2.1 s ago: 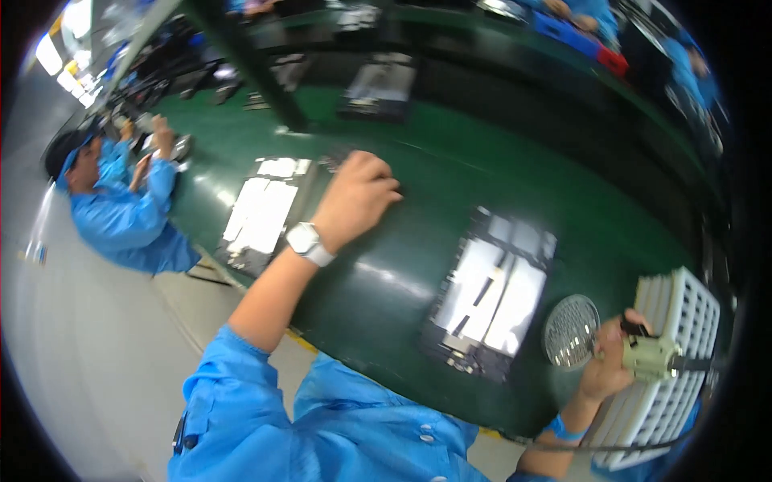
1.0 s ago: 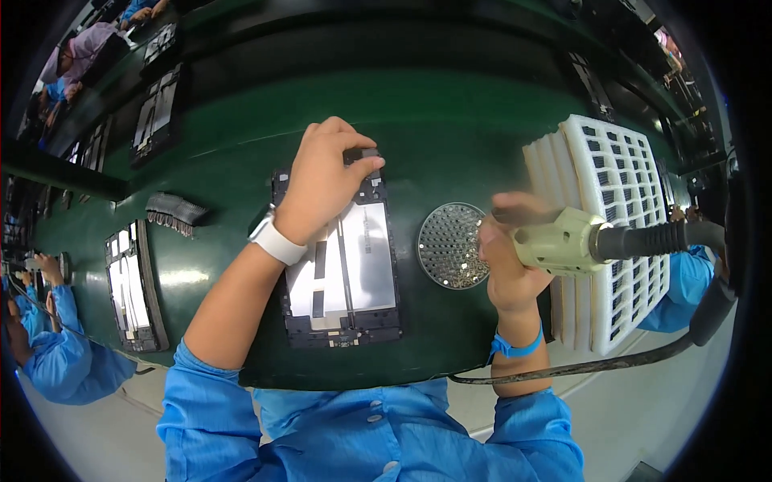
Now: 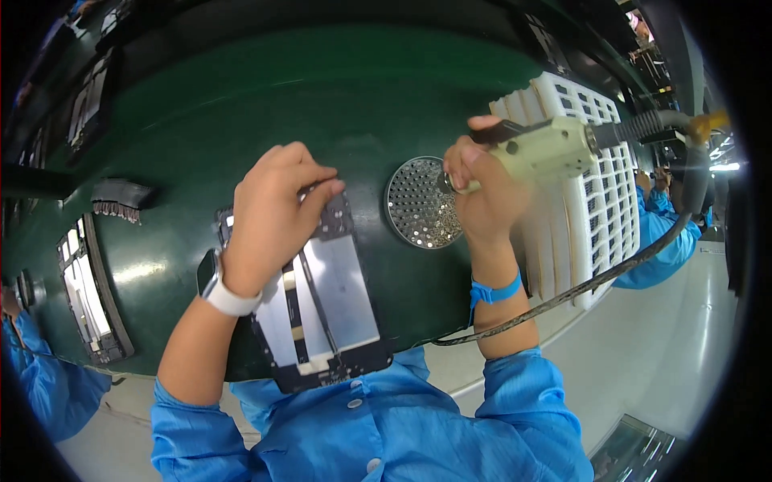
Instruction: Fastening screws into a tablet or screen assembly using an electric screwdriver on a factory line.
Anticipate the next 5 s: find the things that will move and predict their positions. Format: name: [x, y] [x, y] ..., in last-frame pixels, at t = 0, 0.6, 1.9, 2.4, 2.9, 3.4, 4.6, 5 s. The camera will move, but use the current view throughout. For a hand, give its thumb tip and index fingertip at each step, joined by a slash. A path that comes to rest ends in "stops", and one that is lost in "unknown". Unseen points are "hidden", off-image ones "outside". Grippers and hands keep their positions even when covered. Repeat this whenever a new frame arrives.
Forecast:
pale green electric screwdriver: [543, 152] [535, 137] [443, 115] [553, 132] [537, 126] [536, 126] [438, 174] [548, 178]
tablet screen assembly: [308, 289] [304, 291] [289, 296] [292, 297] [294, 288] [289, 294] [261, 309] [262, 277]
small black speaker module: [323, 188] [330, 199] [339, 208] [338, 208] [335, 205] [336, 205] [326, 205] hidden
left hand: [335, 187]/[329, 178] [336, 196]/[331, 188] [327, 186]/[329, 186] [325, 188]/[327, 181] [322, 187]/[324, 182] [323, 186]/[324, 181] [309, 195]/[304, 179] [340, 354]/[339, 329]
right hand: [468, 151]/[473, 123] [471, 135]/[474, 116] [356, 142]/[348, 110] [483, 123]/[480, 92] [476, 122]/[477, 105] [472, 122]/[475, 103] [341, 195]/[339, 162] [456, 176]/[464, 132]

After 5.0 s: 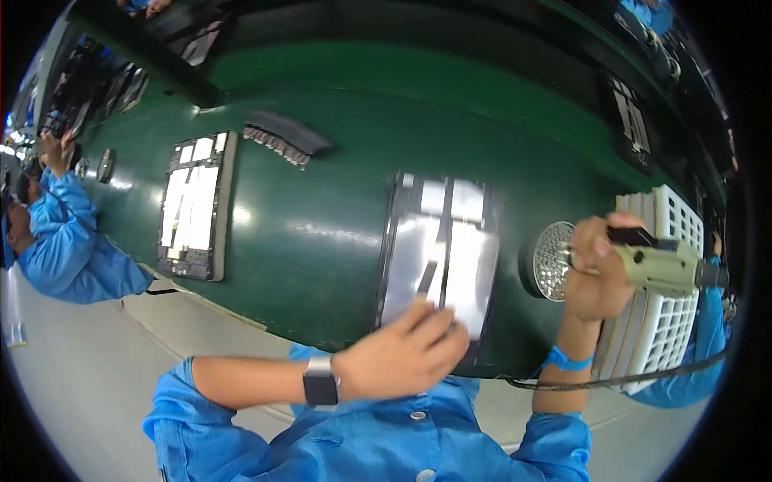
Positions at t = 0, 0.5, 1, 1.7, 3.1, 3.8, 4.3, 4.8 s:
pale green electric screwdriver: [654, 265] [633, 262] [638, 261] [648, 247] [637, 226] [649, 266] [641, 269] [636, 272]
tablet screen assembly: [437, 265] [382, 36] [277, 40] stops
tablet screen assembly: [195, 206] [195, 206] [199, 207] [409, 243] [437, 253] [444, 251] stops
small black speaker module: hidden hidden hidden hidden hidden [346, 137] [505, 177] [505, 181]
left hand: [439, 361]/[451, 339] [389, 96]/[391, 68] [179, 226]/[164, 219] [378, 288]/[341, 194] [407, 358]/[400, 302] [350, 143]/[351, 128] [507, 185]/[501, 176] [512, 191]/[506, 173]
right hand: [600, 244]/[614, 215] [588, 244]/[602, 224] [598, 244]/[611, 222] [603, 232]/[613, 210] [597, 208]/[605, 196] [606, 240]/[624, 220] [596, 241]/[618, 224] [594, 238]/[613, 225]

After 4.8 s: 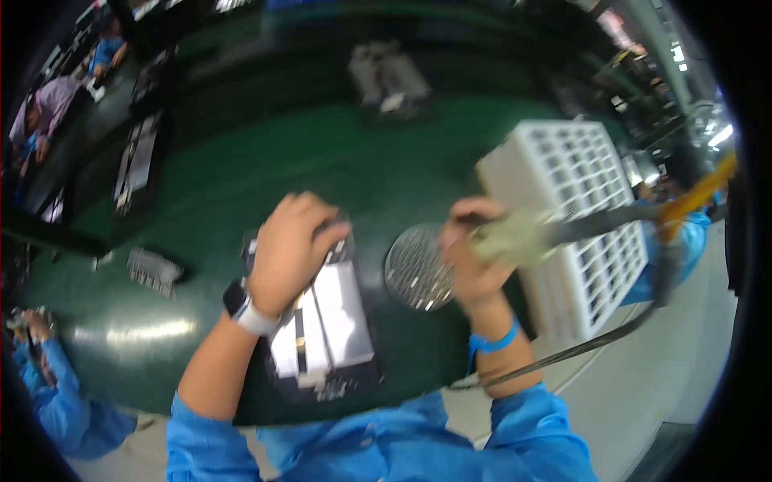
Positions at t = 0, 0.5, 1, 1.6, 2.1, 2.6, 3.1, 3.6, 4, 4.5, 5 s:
pale green electric screwdriver: [513, 237] [475, 220] [424, 213] [385, 249] [418, 243] [506, 198] [508, 196] [505, 195] [519, 207] [390, 206] [386, 210]
tablet screen assembly: [314, 313] [319, 354] [321, 349] [319, 355] [315, 355] stops
small black speaker module: [334, 225] [333, 267] [348, 270] [347, 280] stops
left hand: [343, 231]/[333, 217] [343, 262]/[334, 259] [343, 253]/[340, 256] [335, 260]/[336, 260] [335, 259]/[335, 262] [335, 265]/[333, 261] [334, 264]/[332, 261] [327, 261]/[329, 258] stops
right hand: [445, 232]/[458, 208] [415, 230]/[429, 199] [359, 222]/[354, 202] [326, 262]/[327, 239] [336, 251]/[338, 229] [454, 192]/[455, 179] [453, 193]/[458, 185] [451, 192]/[455, 185] [448, 187]/[440, 161] [334, 216]/[324, 198] [323, 227]/[318, 211]

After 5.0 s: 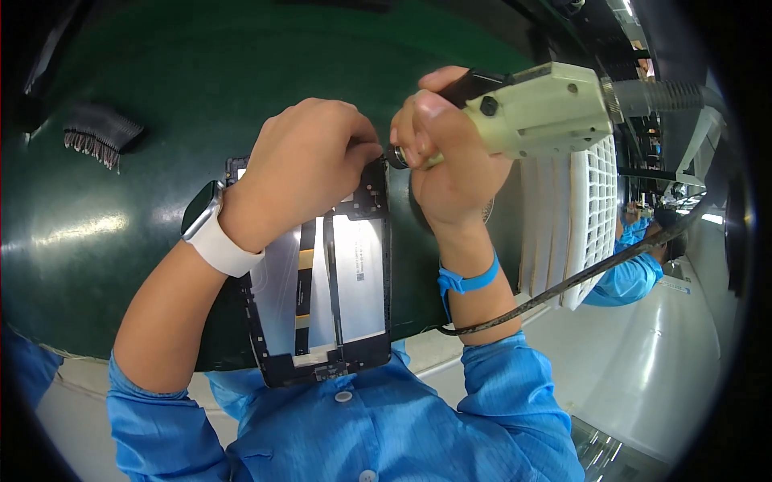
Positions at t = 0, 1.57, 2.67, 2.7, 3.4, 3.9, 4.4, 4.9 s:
pale green electric screwdriver: [533, 114] [587, 190] [525, 205] [521, 206] [523, 220] [517, 228] [543, 189] [576, 201]
tablet screen assembly: [316, 271] [286, 316] [320, 288] [319, 288] [325, 287] [324, 288] [321, 294] hidden
small black speaker module: [374, 175] [316, 228] [370, 190] [370, 190] [375, 188] [375, 190] [366, 193] hidden
left hand: [367, 147]/[363, 147] [287, 401]/[215, 339] [301, 377]/[241, 315] [302, 378]/[242, 315] [306, 379]/[245, 314] [308, 380]/[248, 317] [318, 401]/[249, 327] unknown
right hand: [432, 97]/[424, 76] [537, 154]/[540, 130] [621, 233]/[426, 99] [615, 233]/[417, 102] [609, 270]/[428, 139] [602, 282]/[420, 177] [611, 235]/[465, 125] [604, 235]/[541, 152]

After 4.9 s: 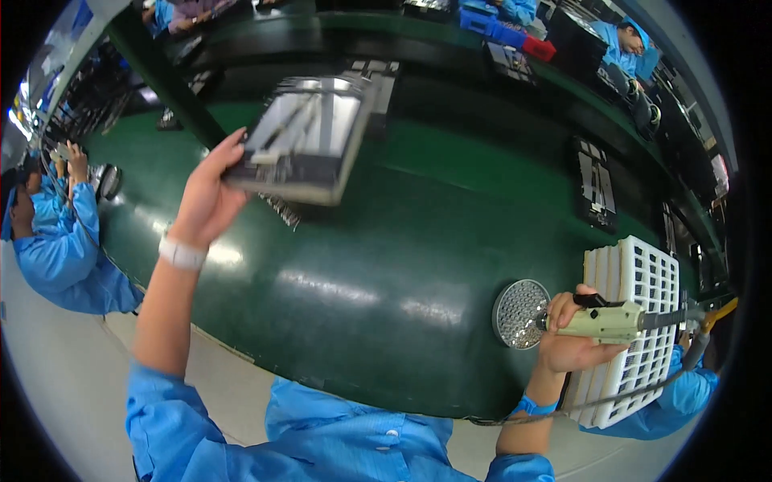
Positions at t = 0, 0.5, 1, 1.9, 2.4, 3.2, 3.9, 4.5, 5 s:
pale green electric screwdriver: [603, 322] [590, 331] [585, 326] [591, 300] [591, 308] [605, 335] [576, 282] [547, 285] [547, 287]
tablet screen assembly: [304, 136] [291, 92] stops
tablet screen assembly: [376, 90] [376, 90] [357, 90] [424, 282] [424, 282] [424, 282] [395, 353] stops
small black speaker module: hidden hidden hidden hidden [318, 206] [466, 216] [451, 302] [455, 307] [458, 307]
left hand: [235, 149]/[252, 130] [255, 91]/[255, 80] [324, 103]/[320, 109] [307, 255]/[313, 227] [313, 211]/[323, 200] [473, 228]/[472, 212] [452, 287]/[451, 286] [451, 289]/[452, 289] [453, 288]/[456, 290]
right hand: [626, 350]/[580, 283] [613, 360]/[574, 293] [609, 355]/[567, 289] [618, 322]/[562, 273] [617, 334]/[576, 277] [626, 376]/[580, 288] [617, 312]/[557, 239] [596, 325]/[500, 253] [596, 318]/[502, 251]

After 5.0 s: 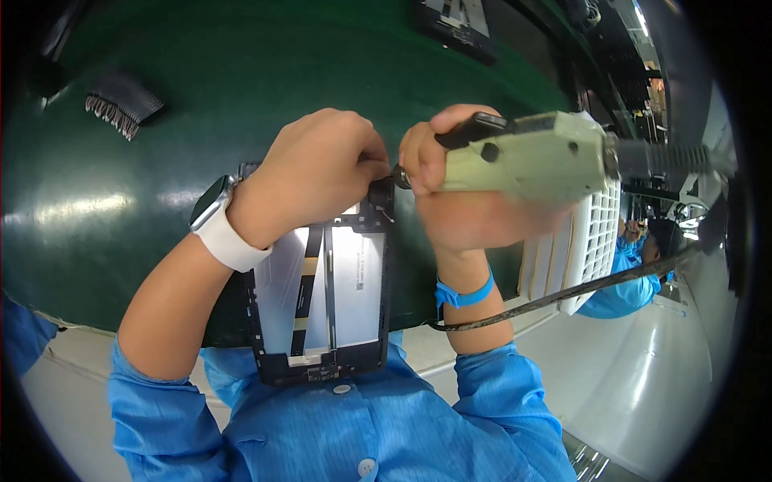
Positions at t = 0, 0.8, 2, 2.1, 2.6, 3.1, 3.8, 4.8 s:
pale green electric screwdriver: [525, 159] [562, 194] [508, 209] [504, 211] [576, 199] [558, 193] [563, 203] [571, 208]
tablet screen assembly: [318, 275] [318, 270] [307, 271] [301, 272] [311, 280] [243, 119] outside outside
left hand: [370, 167]/[375, 169] [361, 169]/[362, 165] [361, 164]/[364, 161] [354, 161]/[363, 164] [279, 376]/[242, 299] [138, 188]/[151, 126] [320, 36]/outside [185, 195]/[168, 145]
right hand: [587, 205]/[451, 107] [596, 239]/[528, 151] [581, 285]/[415, 163] [576, 277]/[416, 170] [605, 232]/[543, 141] [584, 228]/[531, 146] [588, 236]/[535, 148] [598, 246]/[540, 152]

